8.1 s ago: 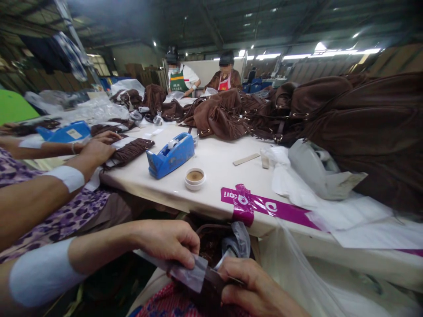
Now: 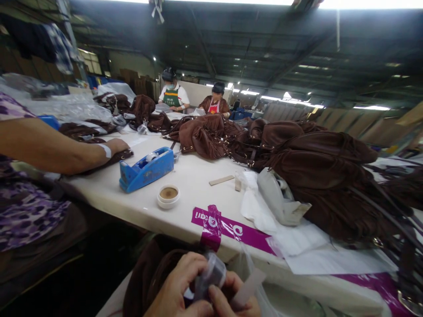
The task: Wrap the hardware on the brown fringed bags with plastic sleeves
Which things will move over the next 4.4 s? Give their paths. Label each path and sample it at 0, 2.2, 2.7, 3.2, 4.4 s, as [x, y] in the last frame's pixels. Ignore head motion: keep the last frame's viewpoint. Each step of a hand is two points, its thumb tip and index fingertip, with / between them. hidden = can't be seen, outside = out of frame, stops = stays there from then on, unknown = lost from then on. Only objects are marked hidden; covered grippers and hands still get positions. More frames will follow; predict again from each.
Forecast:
clear plastic sleeve: [211, 275] [210, 273] [212, 276] [216, 284] [214, 287]
left hand: [203, 308]/[214, 278] [211, 293]/[213, 284] [208, 295]/[215, 292] unknown

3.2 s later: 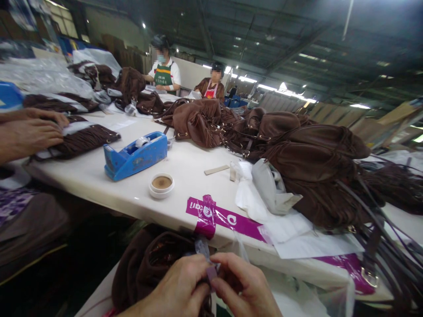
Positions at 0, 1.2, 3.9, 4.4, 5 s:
brown fringed bag: [155, 269] [153, 267] hidden hidden [145, 253]
clear plastic sleeve: [211, 273] [209, 277] hidden hidden [196, 248]
right hand: [212, 276]/[206, 269] [208, 265]/[200, 266] [288, 174]/[292, 175] [293, 180]/[295, 182] [297, 206]/[304, 221]

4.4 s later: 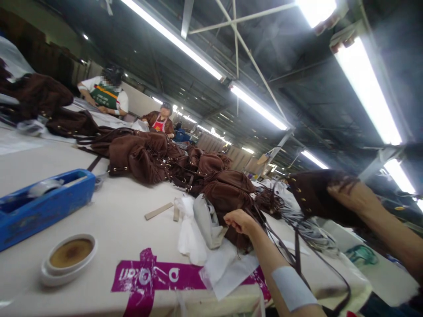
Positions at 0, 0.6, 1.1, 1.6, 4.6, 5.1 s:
right hand: [224, 215]/[225, 216] [228, 240]/[233, 253] outside outside unknown

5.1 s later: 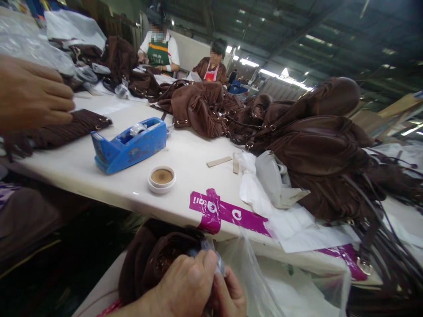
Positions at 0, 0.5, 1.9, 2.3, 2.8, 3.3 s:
brown fringed bag: [162, 260] [166, 262] [157, 258] [152, 263] stops
clear plastic sleeve: [215, 263] [209, 280] [205, 262] [197, 259] stops
left hand: [197, 277]/[210, 278] [207, 257]/[202, 271] [206, 263]/[206, 265] [198, 258]/[196, 259] [196, 257]/[193, 260] [194, 261]/[188, 261]

